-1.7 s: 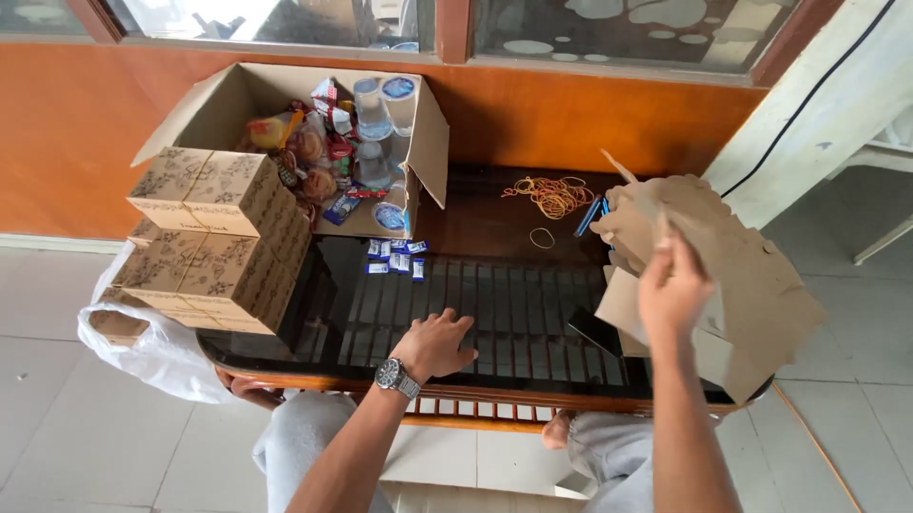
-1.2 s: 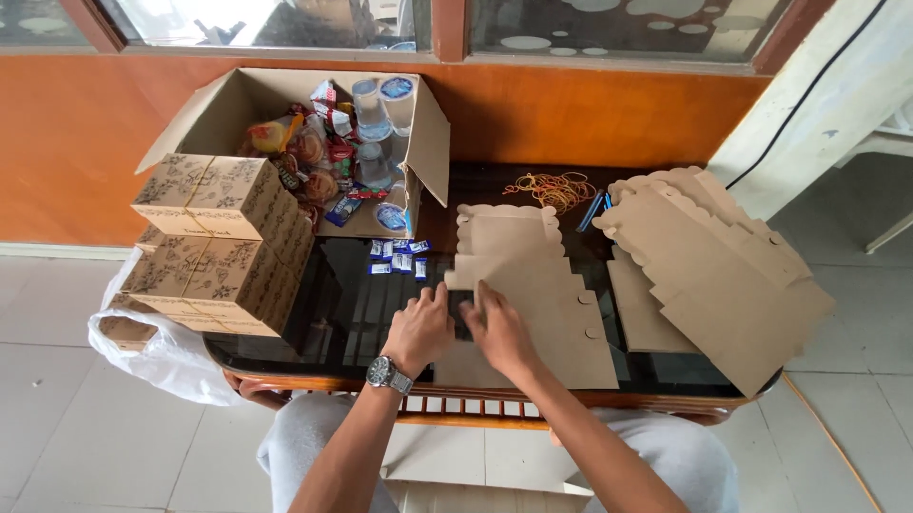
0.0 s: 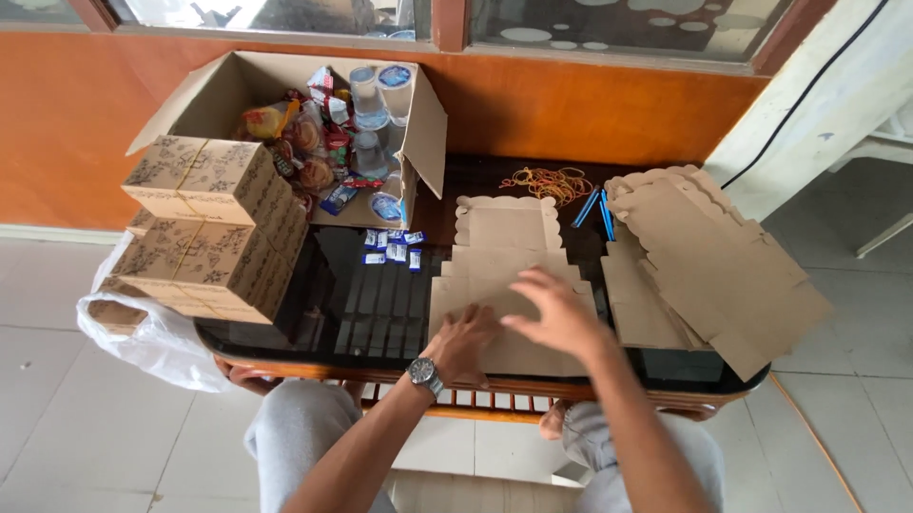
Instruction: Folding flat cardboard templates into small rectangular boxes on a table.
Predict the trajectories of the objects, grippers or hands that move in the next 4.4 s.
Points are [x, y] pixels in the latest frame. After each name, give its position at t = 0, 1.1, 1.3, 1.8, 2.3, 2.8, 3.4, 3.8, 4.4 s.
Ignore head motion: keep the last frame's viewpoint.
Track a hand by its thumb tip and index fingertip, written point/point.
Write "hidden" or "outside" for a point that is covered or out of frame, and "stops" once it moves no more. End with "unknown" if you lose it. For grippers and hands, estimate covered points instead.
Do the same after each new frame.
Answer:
left hand: [485, 387]/[503, 328] [498, 372]/[498, 313] [496, 382]/[497, 318] [484, 377]/[488, 331] [473, 383]/[483, 340] [448, 373]/[469, 337] [444, 348]/[446, 337] [435, 332]/[416, 305] [433, 331]/[415, 309]
right hand: [508, 322]/[510, 290] [480, 338]/[492, 308] [476, 371]/[491, 317] [502, 387]/[507, 343] [504, 394]/[507, 347] [535, 376]/[532, 343] [567, 358]/[567, 344] [575, 341]/[602, 328] [560, 339]/[588, 326]

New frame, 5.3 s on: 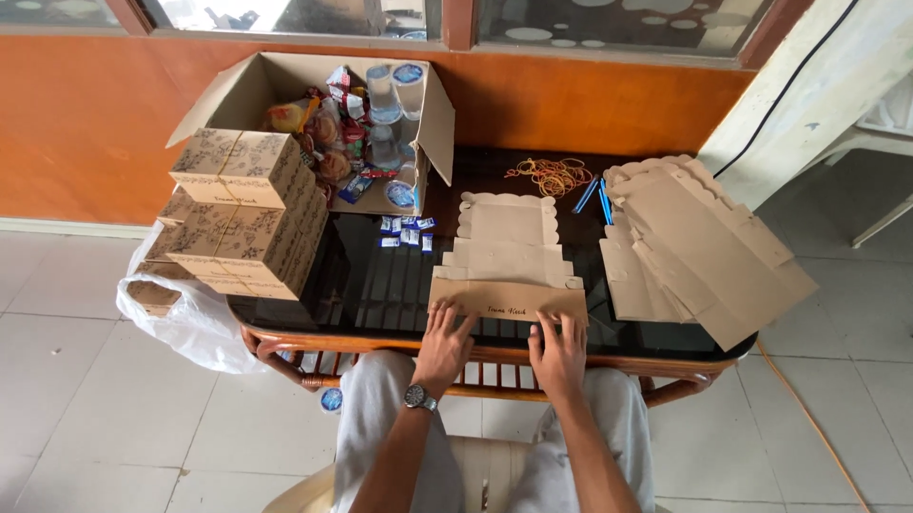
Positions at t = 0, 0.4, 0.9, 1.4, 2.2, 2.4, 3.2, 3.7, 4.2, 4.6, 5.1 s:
brown cardboard box template: [508, 266] [507, 266] [508, 267] [508, 266] [506, 267] [509, 268] [508, 267] [509, 269] [508, 273] [507, 280] [510, 285]
left hand: [467, 332]/[477, 315] [474, 343]/[488, 317] [490, 350]/[491, 315] [484, 351]/[488, 315] [559, 361]/[554, 324] [573, 357]/[563, 322] [499, 340]/[487, 313] [471, 337]/[464, 314] [488, 355]/[465, 322] [476, 356]/[457, 325] [470, 354]/[451, 328]
right hand: [536, 327]/[537, 314] [509, 340]/[514, 319] [493, 345]/[492, 317] [510, 341]/[521, 316] [558, 350]/[569, 321] [566, 345]/[575, 331] [555, 341]/[572, 324] [555, 343]/[560, 322] [540, 343]/[553, 321] [530, 352]/[560, 318] [545, 353]/[555, 324]

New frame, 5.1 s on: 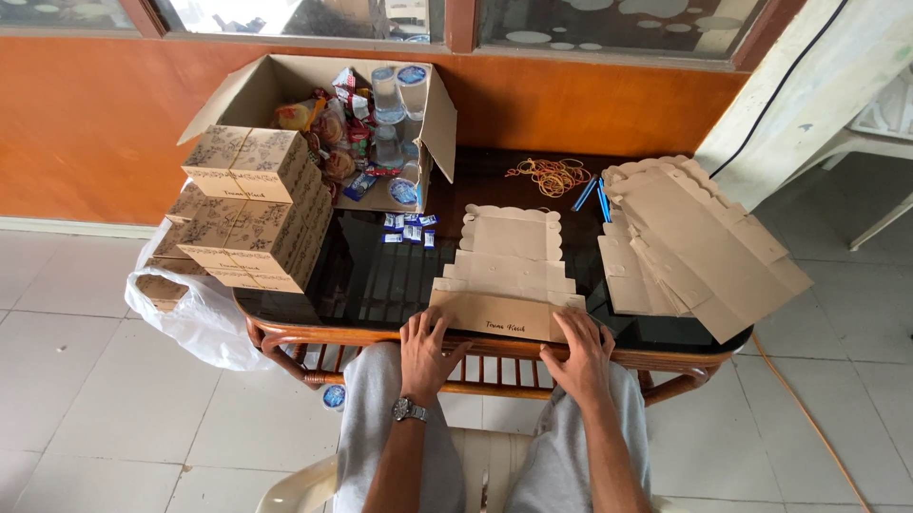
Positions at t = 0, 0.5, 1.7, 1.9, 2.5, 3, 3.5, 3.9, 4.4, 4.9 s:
left hand: [469, 345]/[451, 320] [471, 341]/[452, 314] [456, 305]/[451, 301] [443, 273]/[439, 260] [438, 281]/[429, 257] [444, 287]/[447, 284] [455, 292]/[472, 289] [494, 295]/[477, 283] stops
right hand: [543, 344]/[553, 317] [547, 344]/[552, 327] [576, 326]/[572, 313] [577, 304]/[581, 285] [567, 299]/[591, 270] [563, 299]/[567, 286] [551, 295]/[541, 289] [503, 295]/[535, 288] [501, 298]/[540, 290] [492, 293]/[538, 290]

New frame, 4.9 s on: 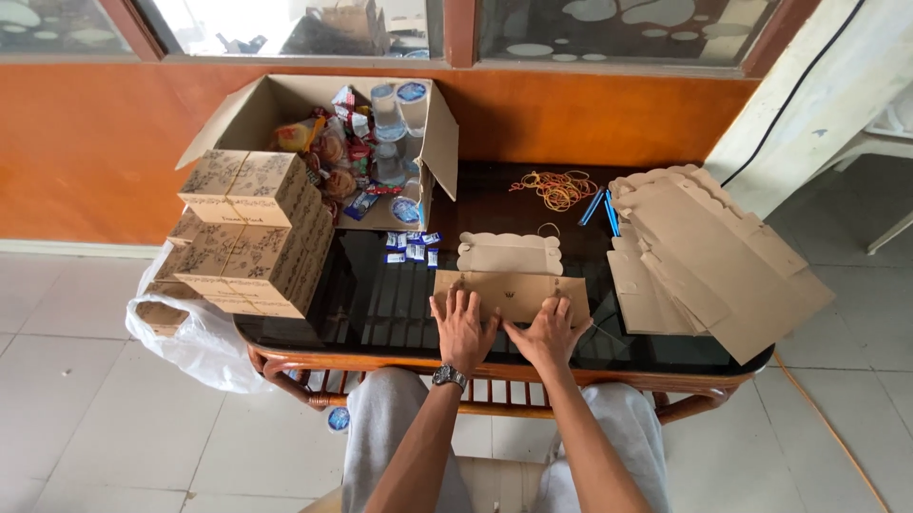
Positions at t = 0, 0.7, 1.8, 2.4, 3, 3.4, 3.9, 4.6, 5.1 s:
brown cardboard box template: [509, 284] [509, 283] [511, 283] [512, 283] [512, 286] [511, 285] [514, 286] [515, 303] [513, 308]
left hand: [499, 311]/[479, 305] [503, 327]/[477, 307] [502, 314]/[474, 301] [466, 313]/[478, 305] [464, 315]/[478, 306] [464, 315]/[478, 305] [492, 323]/[479, 299] [506, 334]/[472, 308] [497, 320]/[476, 306]
right hand: [498, 314]/[545, 309] [525, 316]/[544, 306] [531, 321]/[537, 306] [519, 321]/[538, 308] [559, 322]/[546, 313] [580, 325]/[553, 314] [530, 335]/[550, 306] [526, 339]/[551, 305] [534, 328]/[544, 312]

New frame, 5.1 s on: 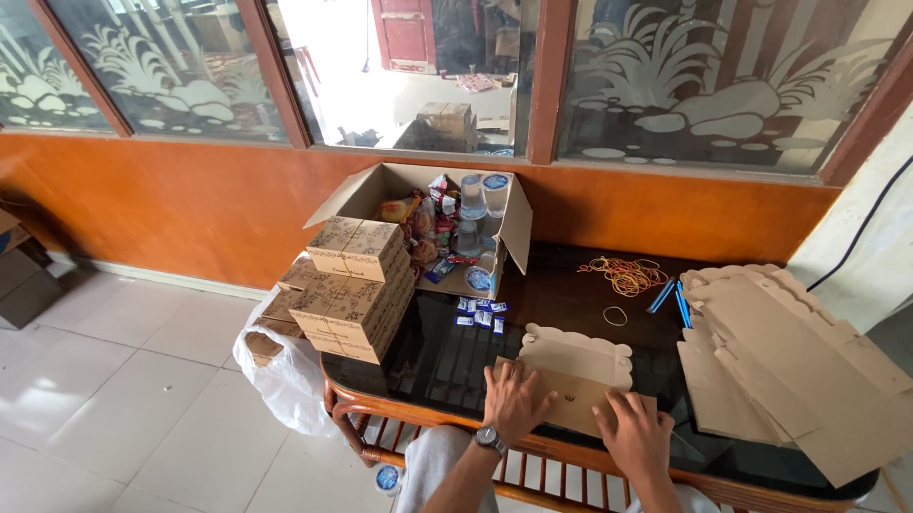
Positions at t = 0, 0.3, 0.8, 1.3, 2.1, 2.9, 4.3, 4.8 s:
left hand: [556, 393]/[537, 378] [530, 375]/[537, 375] [556, 349]/[561, 324] [541, 383]/[554, 319] [542, 387]/[559, 323] [551, 379]/[581, 344] [561, 360]/[563, 361] [559, 365]/[572, 358]
right hand: [594, 410]/[606, 395] [603, 398]/[611, 401] [601, 408]/[595, 334] [602, 403]/[590, 331] [601, 408]/[588, 335] [608, 407]/[581, 346] [605, 409]/[586, 348] [601, 409]/[621, 356]

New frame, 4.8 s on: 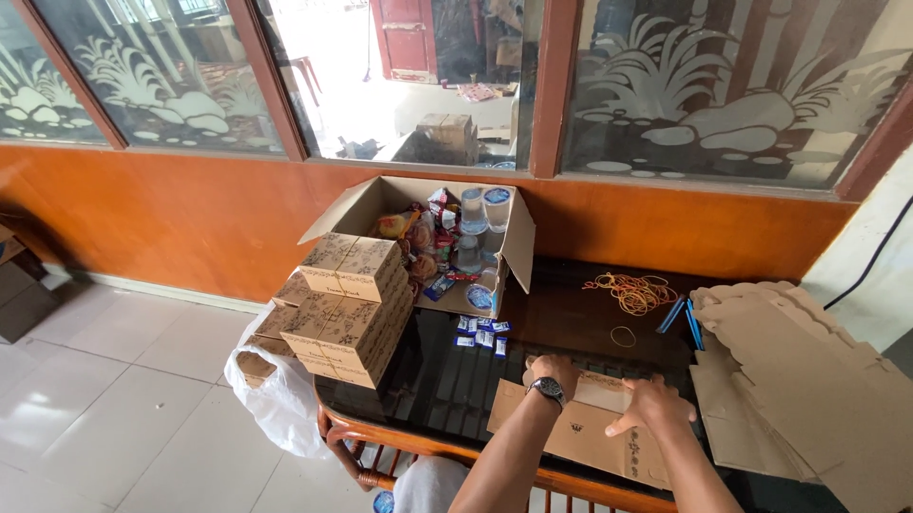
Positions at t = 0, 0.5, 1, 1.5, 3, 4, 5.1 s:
left hand: [560, 388]/[574, 379] [559, 406]/[575, 379] [561, 400]/[606, 369] [575, 411]/[584, 370] [539, 392]/[523, 356] [552, 389]/[553, 343] [586, 489]/[578, 457]
right hand: [605, 436]/[625, 378] [602, 432]/[639, 383] [600, 433]/[626, 385] [599, 435]/[639, 401] [607, 437]/[596, 365] [578, 375]/[583, 381] [600, 332]/[600, 338]

